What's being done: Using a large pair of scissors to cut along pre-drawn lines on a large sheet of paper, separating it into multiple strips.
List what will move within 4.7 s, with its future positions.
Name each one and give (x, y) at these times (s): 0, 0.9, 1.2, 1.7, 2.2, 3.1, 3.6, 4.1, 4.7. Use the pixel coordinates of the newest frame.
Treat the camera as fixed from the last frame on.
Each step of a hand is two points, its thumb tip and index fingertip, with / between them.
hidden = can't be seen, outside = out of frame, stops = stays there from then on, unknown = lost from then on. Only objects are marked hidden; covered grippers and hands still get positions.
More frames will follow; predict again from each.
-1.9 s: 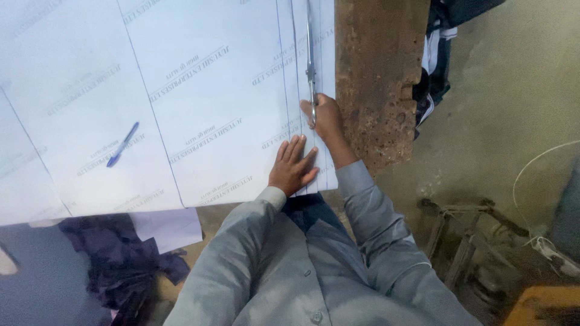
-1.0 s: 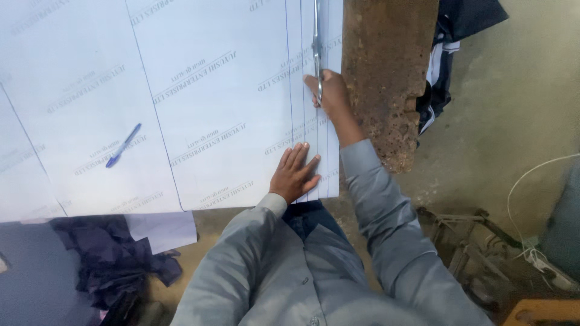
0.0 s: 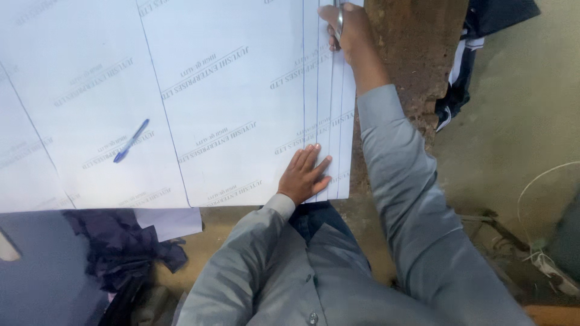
large metal scissors: (338, 18) outside outside outside outside (337, 113) (384, 219) (371, 232) (363, 250)
left hand: (331, 184)/(330, 164) (331, 183)/(331, 164) (332, 183)/(332, 163) (332, 182)/(331, 164) (331, 182)/(331, 163) (337, 195)/(340, 169) (356, 197)/(350, 174) (327, 216)/(327, 200) (348, 215)/(343, 212)
right hand: (319, 10)/(327, 19) outside outside outside outside (323, 138)/(330, 140) (370, 244)/(371, 243) (367, 262)/(370, 262) (357, 280)/(358, 279)

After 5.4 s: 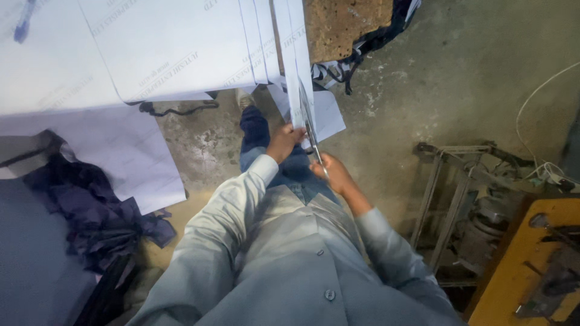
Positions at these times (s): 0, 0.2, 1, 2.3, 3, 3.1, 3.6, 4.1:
large metal scissors: (310, 131) (304, 121) (301, 117) (293, 59) (288, 24) (288, 23) outside outside
right hand: (312, 166)/(312, 167) (298, 154)/(302, 154) (291, 143)/(302, 152) (280, 92)/(293, 104) (276, 57)/(290, 71) (277, 56)/(291, 70) (266, 13)/(282, 31) outside/(278, 12)

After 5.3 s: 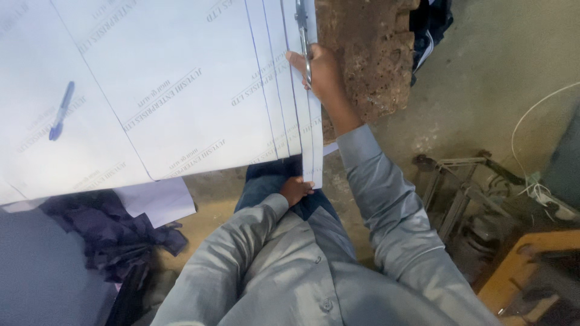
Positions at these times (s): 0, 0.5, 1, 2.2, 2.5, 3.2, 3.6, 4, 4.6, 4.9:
large metal scissors: (302, 25) (300, 6) outside outside outside outside outside outside outside outside
left hand: (318, 186)/(318, 182) (318, 186)/(319, 183) (310, 180)/(304, 171) (313, 107)/(311, 76) (312, 107)/(311, 77) (312, 105)/(310, 74) stops
right hand: (300, 58)/(304, 68) (281, 22)/(292, 34) (284, 23)/(295, 38) outside outside/(284, 3) outside outside outside outside outside

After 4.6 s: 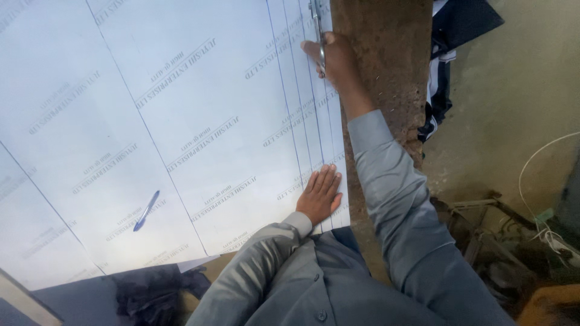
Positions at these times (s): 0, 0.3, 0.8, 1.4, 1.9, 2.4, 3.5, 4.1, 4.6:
large metal scissors: (317, 23) (318, 17) (316, 10) (316, 21) (334, 139) (358, 240) (262, 289) (207, 286) (178, 287)
long wooden ruler: (25, 302) (25, 302) (25, 302) (25, 302) (25, 302) (25, 302) (25, 302) outside outside
left hand: (343, 199)/(342, 178) (344, 199)/(342, 178) (344, 198)/(342, 178) (344, 199)/(342, 178) (347, 218)/(345, 197) (291, 278)/(289, 268) outside/(146, 325) outside (46, 316)/outside
right hand: (303, 46)/(306, 52) (300, 39)/(306, 45) (301, 32)/(303, 37) (296, 29)/(306, 35) (318, 169)/(332, 162) (341, 263)/(353, 257) (256, 301)/(260, 299) (219, 310)/(227, 295) (194, 314)/(202, 299)

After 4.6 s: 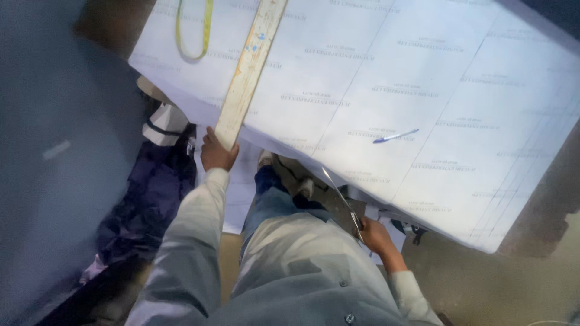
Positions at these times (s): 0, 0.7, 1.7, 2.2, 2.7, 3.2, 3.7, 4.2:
large metal scissors: (349, 206) (312, 163) (284, 99) (222, 118) (240, 130) (234, 131) (221, 121) (214, 111)
blue ballpoint pen: (396, 137) (396, 137) (396, 137) (400, 137) (427, 167) (430, 224) (433, 225) (431, 230)
large white printed paper sheet: (358, 100) (358, 100) (358, 100) (358, 100) (327, 112) (324, 112) (327, 108) (330, 97)
long wooden ruler: (251, 71) (152, 20) (119, 29) stops
yellow measuring tape: (195, 32) outside outside hidden hidden hidden hidden hidden
left hand: (240, 147)/(207, 129) (157, 91)/(121, 75) (299, 91)/(293, 87) (230, 100)/(233, 107) (221, 97)/(227, 114) (227, 103)/(229, 115) (223, 103)/(220, 113) (218, 111)/(211, 120)
right hand: (353, 236)/(359, 231) (314, 196)/(324, 195) (279, 143)/(291, 141) (396, 129)/(406, 140) (411, 174)/(413, 175) (435, 214)/(425, 221) (432, 218)/(426, 226) (428, 226)/(421, 233)

